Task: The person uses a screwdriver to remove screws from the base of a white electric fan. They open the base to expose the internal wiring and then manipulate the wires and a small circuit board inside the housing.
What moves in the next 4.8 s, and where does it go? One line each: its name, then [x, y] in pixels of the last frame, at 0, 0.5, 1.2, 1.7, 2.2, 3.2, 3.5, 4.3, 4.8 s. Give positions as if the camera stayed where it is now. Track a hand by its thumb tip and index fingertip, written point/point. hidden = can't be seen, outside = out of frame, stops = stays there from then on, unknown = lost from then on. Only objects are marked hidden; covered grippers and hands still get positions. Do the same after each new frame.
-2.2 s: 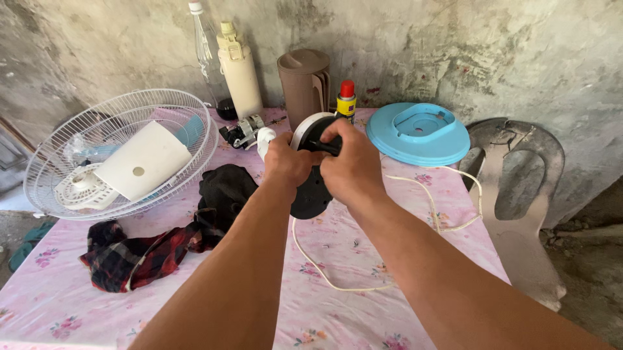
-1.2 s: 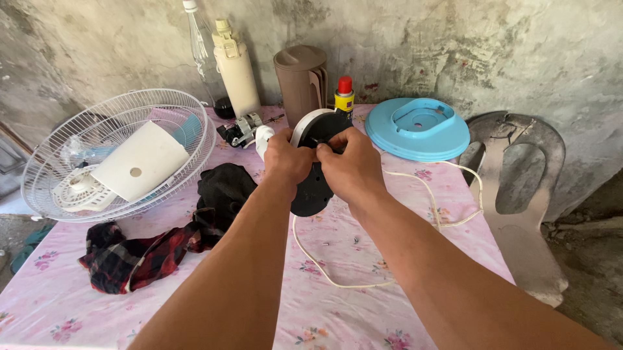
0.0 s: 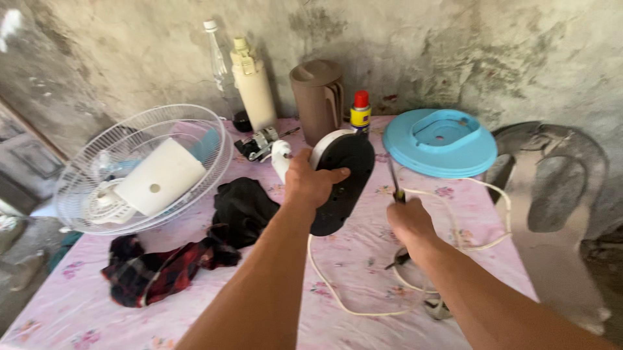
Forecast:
white fan stand housing: [319, 148] [324, 150] [322, 146] [330, 147] [329, 154] [349, 182] [346, 193] [341, 195] [335, 196]
black oval base cover: [343, 183] [344, 189] [339, 188] [343, 189] [344, 190] [370, 209] [395, 219] [409, 226] [409, 227]
yellow and black screwdriver: [398, 192] [388, 205] [373, 201] [399, 203] [413, 223] [480, 209] stops
left hand: [345, 174]/[318, 158] [348, 177]/[326, 164] [313, 157]/[323, 163] [317, 152]/[320, 157] [317, 155]/[318, 158] [333, 169]/[332, 171] [333, 171]/[334, 173] [321, 199]/[323, 192] [290, 224]/[283, 220]
right hand: [393, 205]/[396, 211] [372, 202]/[383, 207] [366, 200]/[370, 208] [393, 208]/[395, 215] [413, 239]/[431, 225] [387, 184]/[393, 184] [431, 193]/[424, 195] [445, 192]/[432, 198] [442, 190]/[427, 197]

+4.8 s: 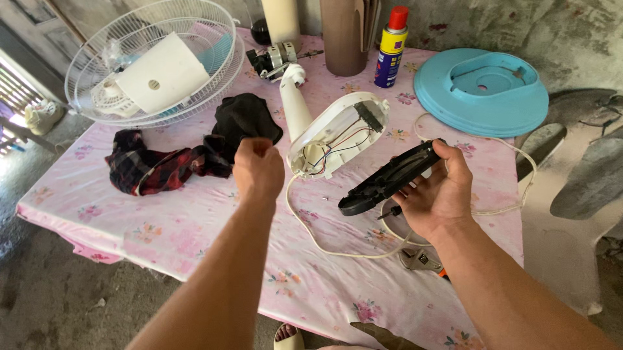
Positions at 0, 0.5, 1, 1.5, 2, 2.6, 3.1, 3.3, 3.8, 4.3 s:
black oval base cover: [391, 178] [388, 191] [387, 201] [390, 212] [419, 197] [413, 140] stops
white power cord: [328, 253] [328, 252] [331, 253] [331, 252] [337, 253] [345, 255] stops
left hand: [272, 150]/[267, 145] [307, 171]/[314, 180] [307, 178]/[309, 175] stops
right hand: [439, 145]/[423, 151] [428, 150]/[390, 161] [420, 159]/[373, 160] [425, 171]/[375, 171] [466, 170]/[425, 170] [468, 115]/[461, 119] [370, 124]/[362, 138] [355, 133]/[350, 139] [365, 123]/[361, 127] [363, 147]/[362, 151]

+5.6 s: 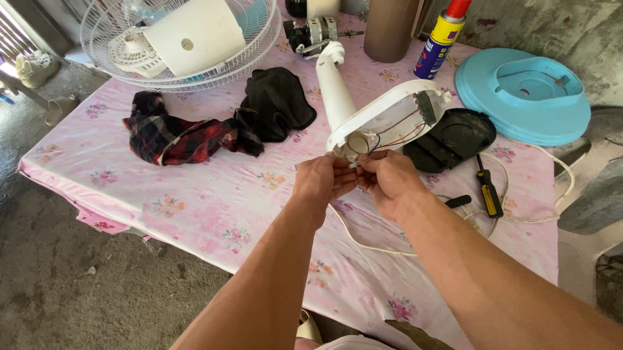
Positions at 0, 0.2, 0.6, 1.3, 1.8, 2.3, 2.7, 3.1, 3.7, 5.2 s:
thin colored wires: [378, 144] [378, 141] [374, 142] [373, 144] [373, 142] [373, 145] [375, 141] [375, 138] [378, 136] [388, 158]
left hand: [330, 154]/[347, 165] [341, 152]/[352, 170] [345, 154]/[358, 164] [361, 155]/[365, 168] [353, 151]/[359, 171] [355, 156]/[365, 166] [360, 165]/[358, 161] [354, 149]/[356, 145] [352, 151]/[356, 144] [389, 184]/[392, 180]
right hand: [361, 156]/[361, 157] [360, 153]/[360, 155] [360, 153]/[358, 151] [365, 157]/[368, 155] [357, 157]/[362, 159] [368, 155]/[363, 155] [369, 151]/[364, 153] [368, 145]/[363, 148] [367, 142]/[363, 147] [402, 172]/[400, 177]

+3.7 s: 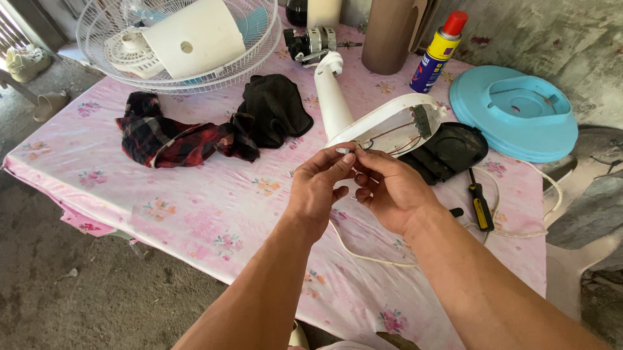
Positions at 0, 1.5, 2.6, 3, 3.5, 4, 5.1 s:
thin colored wires: [375, 144] [383, 166] [389, 166] [382, 164] [395, 164] [399, 158] [381, 149]
left hand: [349, 158]/[353, 151] [384, 192]/[387, 189] [379, 195]/[383, 199] [373, 192]/[373, 194] [393, 193]/[389, 196] [396, 185]/[399, 194] [362, 167]/[365, 178]
right hand: [364, 150]/[360, 154] [397, 181]/[395, 185] [413, 193]/[407, 194] [434, 202]/[427, 203] [444, 204]/[435, 205] [461, 198]/[453, 197] [439, 126]/[427, 127]

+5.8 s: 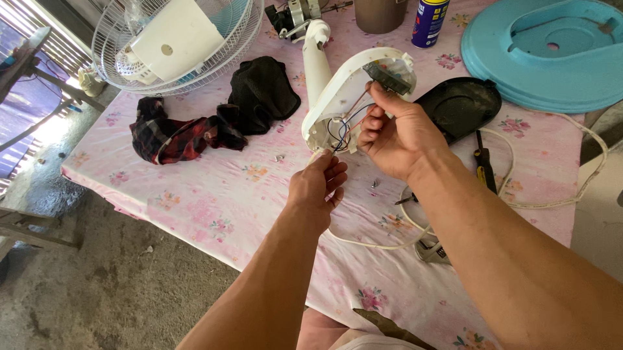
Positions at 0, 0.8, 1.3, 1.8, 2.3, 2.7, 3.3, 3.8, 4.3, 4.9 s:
white fan stand housing: [346, 97] [351, 98] [354, 99] [354, 97] [357, 98] [351, 95] [342, 99] [345, 99] [341, 104] [337, 108]
thin colored wires: [346, 127] [350, 128] [352, 128] [353, 126] [357, 128] [354, 129] [345, 132] [347, 128] [350, 143] [346, 144]
small dark switch board: [386, 79] [402, 81] [399, 76] [401, 77] [408, 81] [392, 76] [386, 84] [387, 79] [390, 92] [390, 92]
left hand: [327, 151]/[336, 160] [325, 150]/[334, 159] [333, 148]/[340, 157] [332, 147]/[341, 156] [331, 148]/[340, 157] [330, 150]/[339, 159] [326, 151]/[334, 159] [324, 153]/[332, 160] [350, 168]/[357, 178] [326, 148]/[334, 152]
right hand: [380, 83]/[374, 90] [430, 67]/[395, 97] [406, 68]/[399, 89] [408, 69]/[398, 89] [419, 81]/[405, 96] [404, 76]/[399, 94] [397, 83]/[394, 101] [394, 89]/[391, 104] [363, 135]/[362, 140] [356, 127]/[353, 137]

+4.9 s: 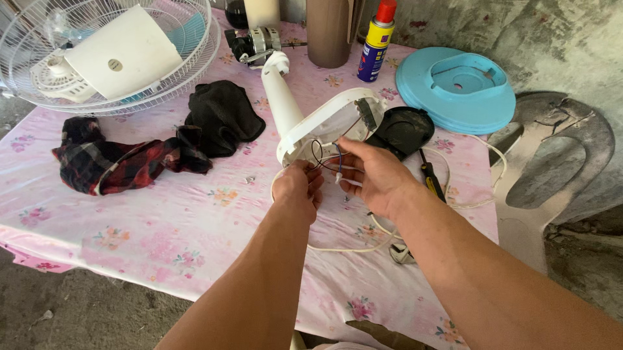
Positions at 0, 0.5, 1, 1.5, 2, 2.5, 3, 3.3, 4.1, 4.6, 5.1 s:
white fan stand housing: [319, 124] [314, 120] [317, 122] [318, 124] [316, 126] [319, 126] [318, 125] [319, 126] [316, 126] [308, 131] [306, 131]
thin colored wires: [327, 157] [314, 152] [326, 154] [326, 157] [328, 161] [328, 162] [326, 161] [329, 162] [333, 153] [309, 159] [308, 160]
left hand: [304, 163]/[311, 166] [289, 156]/[305, 157] [308, 166]/[312, 167] [307, 167]/[308, 166] [285, 169]/[293, 176] [287, 176]/[285, 175] [290, 172]/[284, 175] [302, 155]/[296, 163] [313, 155]/[308, 164] [361, 123]/[362, 110] [356, 119]/[359, 120]
right hand: [344, 140]/[339, 150] [331, 121]/[327, 135] [346, 131]/[341, 142] [354, 144]/[353, 149] [355, 145]/[353, 150] [354, 144]/[351, 150] [360, 148]/[357, 150] [370, 129]/[373, 132] [363, 121]/[366, 123] [371, 113]/[372, 109] [367, 114]/[369, 109]

